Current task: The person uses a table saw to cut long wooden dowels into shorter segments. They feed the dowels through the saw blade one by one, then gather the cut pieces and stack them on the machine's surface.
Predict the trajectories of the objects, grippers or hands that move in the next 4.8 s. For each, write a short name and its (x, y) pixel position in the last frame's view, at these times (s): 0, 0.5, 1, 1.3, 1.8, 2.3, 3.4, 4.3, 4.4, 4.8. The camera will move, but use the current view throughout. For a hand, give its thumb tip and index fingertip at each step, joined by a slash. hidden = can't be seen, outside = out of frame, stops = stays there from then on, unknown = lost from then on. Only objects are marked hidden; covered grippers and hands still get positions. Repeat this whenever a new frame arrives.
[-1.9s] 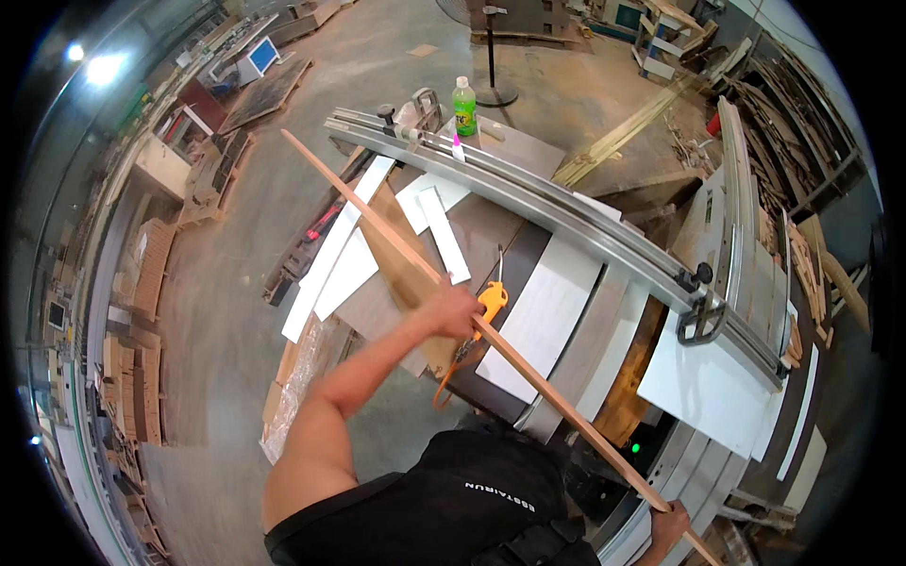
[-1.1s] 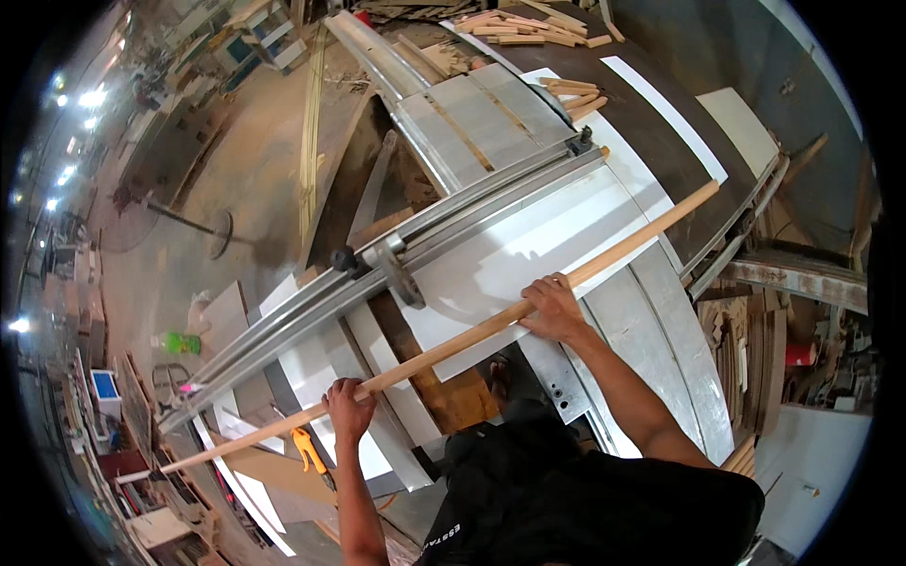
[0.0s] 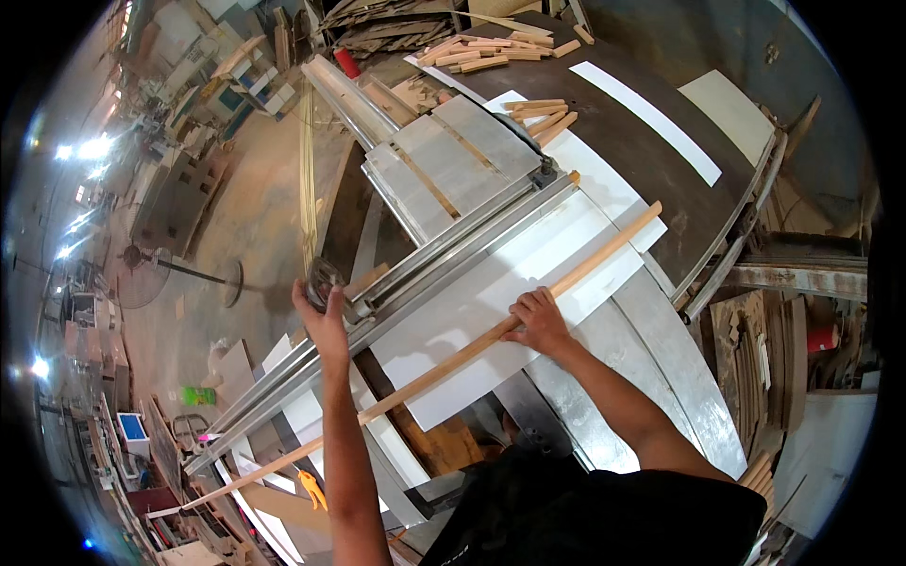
long wooden dowel: (411, 391) (427, 376) (410, 359) (394, 348) (405, 333) (403, 333) (395, 339) stops
left hand: (336, 289)/(301, 279) (439, 388)/(416, 371) (392, 379)/(375, 372) (381, 367)/(359, 356) (403, 334)/(384, 313) (401, 338)/(384, 317) (346, 383)/(335, 375) (359, 381)/(340, 369) stops
right hand: (506, 339)/(515, 314) (496, 345)/(505, 319) (501, 305)/(504, 286) (482, 295)/(489, 274) (471, 294)/(478, 274) (490, 276)/(508, 253) (527, 238)/(550, 227) stops

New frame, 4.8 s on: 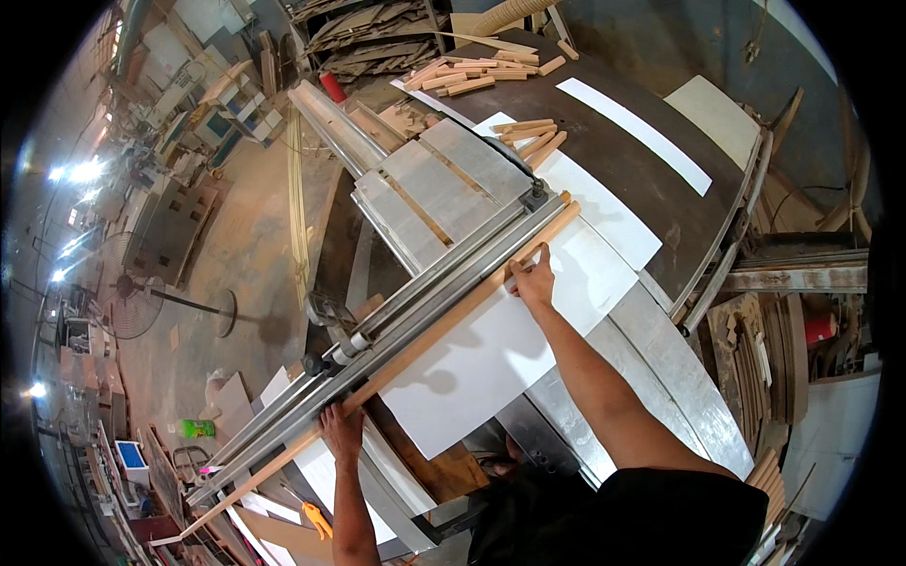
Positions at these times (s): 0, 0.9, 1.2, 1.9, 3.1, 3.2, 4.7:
long wooden dowel: (386, 375) (357, 399) (360, 399) (370, 392) (375, 394) (373, 395) (382, 374)
left hand: (359, 410)/(338, 402) (400, 375)/(380, 357) (429, 351)/(408, 327) (409, 374)/(395, 361) (359, 412)/(344, 404) (360, 416)/(346, 407) (461, 319)/(432, 292)
right hand: (513, 263)/(547, 246) (525, 256)/(543, 244) (524, 256)/(553, 241) (522, 258)/(548, 241) (523, 256)/(559, 243) (524, 256)/(559, 244) (540, 232)/(555, 227)

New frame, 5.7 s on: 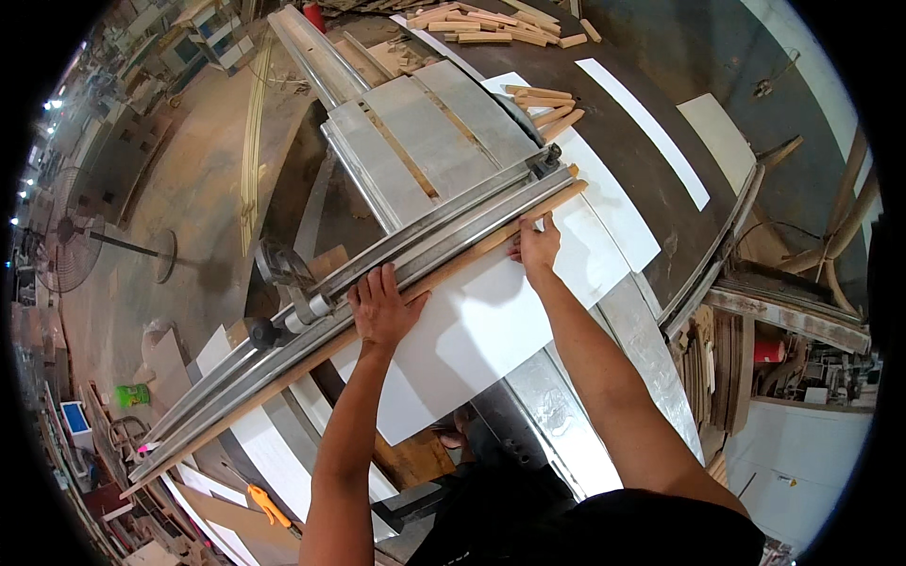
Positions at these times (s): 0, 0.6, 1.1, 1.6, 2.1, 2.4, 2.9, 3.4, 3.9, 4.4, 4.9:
long wooden dowel: (347, 338) (347, 333) (341, 337) (344, 334) (343, 333) (341, 335) (338, 337) (339, 331) (335, 336) (330, 345) (329, 348)
right hand: (522, 218)/(549, 211) (520, 213)/(545, 207) (513, 212)/(541, 205) (516, 213)/(542, 207) (514, 212)/(539, 204) (513, 214)/(537, 206) (511, 209)/(537, 202) (511, 206)/(536, 197) (519, 206)/(544, 200) (524, 209)/(551, 202) (525, 214)/(552, 207)

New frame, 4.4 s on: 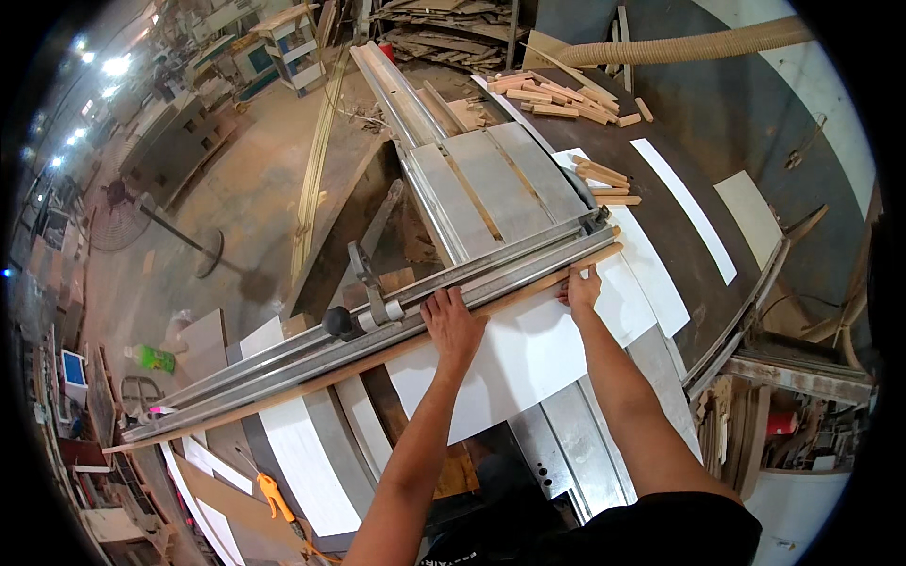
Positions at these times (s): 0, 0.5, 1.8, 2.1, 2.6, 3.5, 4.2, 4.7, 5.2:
long wooden dowel: (379, 358) (379, 361) (337, 371) (305, 452) (310, 493) hidden hidden hidden (511, 412)
left hand: (481, 317)/(458, 293) (483, 319)/(458, 294) (402, 439)/(373, 439) (301, 453)/(307, 455) (255, 482)/(273, 492) unknown
right hand: (571, 265)/(594, 261) (572, 269)/(594, 266) (615, 256)/(613, 261) (678, 317)/(670, 323) (734, 364)/(734, 367) (723, 312)/(744, 291) unknown

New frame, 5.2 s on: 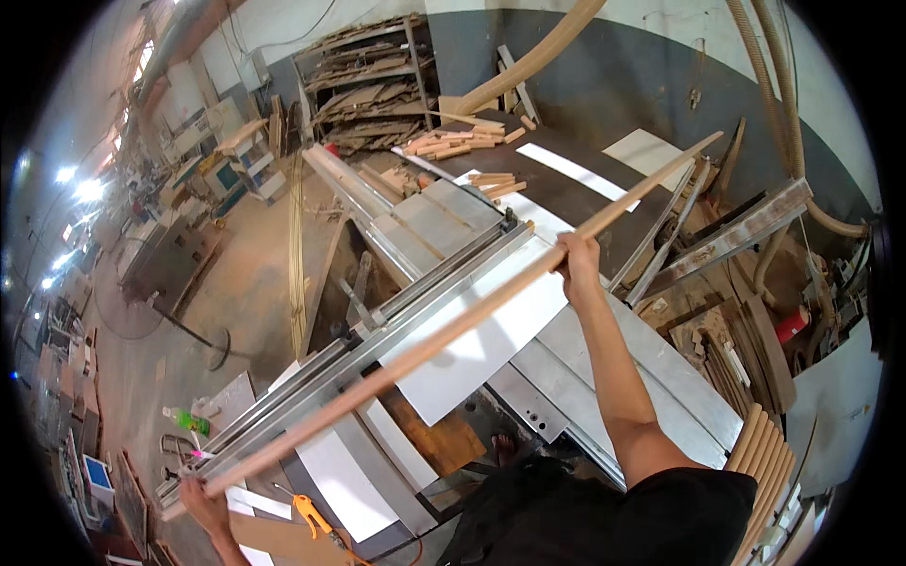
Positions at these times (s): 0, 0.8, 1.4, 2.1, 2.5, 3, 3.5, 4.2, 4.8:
long wooden dowel: (453, 330) (549, 332) (559, 286) (544, 260) (543, 262) (544, 252) (540, 252) (536, 245) (530, 240)
metal flip stop: (355, 303) (355, 303) (355, 303) (346, 303) (369, 346) (380, 340) stops
left hand: (215, 485)/(205, 487) (369, 499)/(359, 505) (450, 408)/(440, 409) (348, 288)/(322, 293) (392, 369)/(388, 368) (481, 362)/(453, 337) (473, 324)/(452, 317) (466, 323)/(452, 320) (460, 316)/(438, 288)
right hand: (561, 232)/(563, 235) (535, 328)/(555, 324) (539, 301)/(556, 294) (521, 273)/(551, 264) (521, 273)/(552, 264) (512, 275)/(544, 265) (521, 281)/(542, 267) (525, 285)/(537, 258) (528, 282)/(534, 261)

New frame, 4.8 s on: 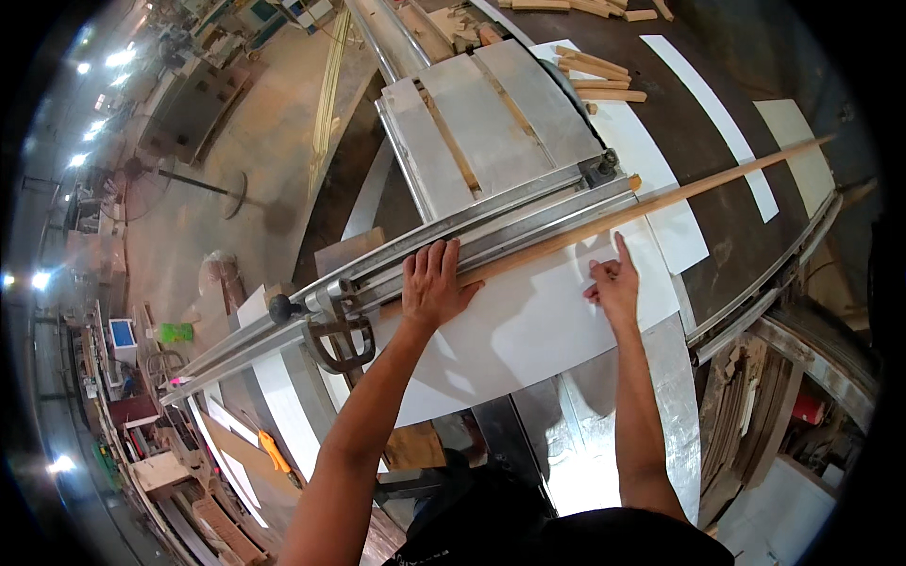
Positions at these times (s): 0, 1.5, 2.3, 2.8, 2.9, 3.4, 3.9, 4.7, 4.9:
left hand: (478, 285)/(456, 239) (514, 274)/(476, 234) (510, 269)/(476, 234) stops
right hand: (598, 265)/(620, 233) (673, 204)/(674, 182) (660, 207)/(669, 185) (658, 208)/(668, 187) (657, 207)/(668, 187) (651, 205)/(663, 184) (657, 200)/(667, 180) stops

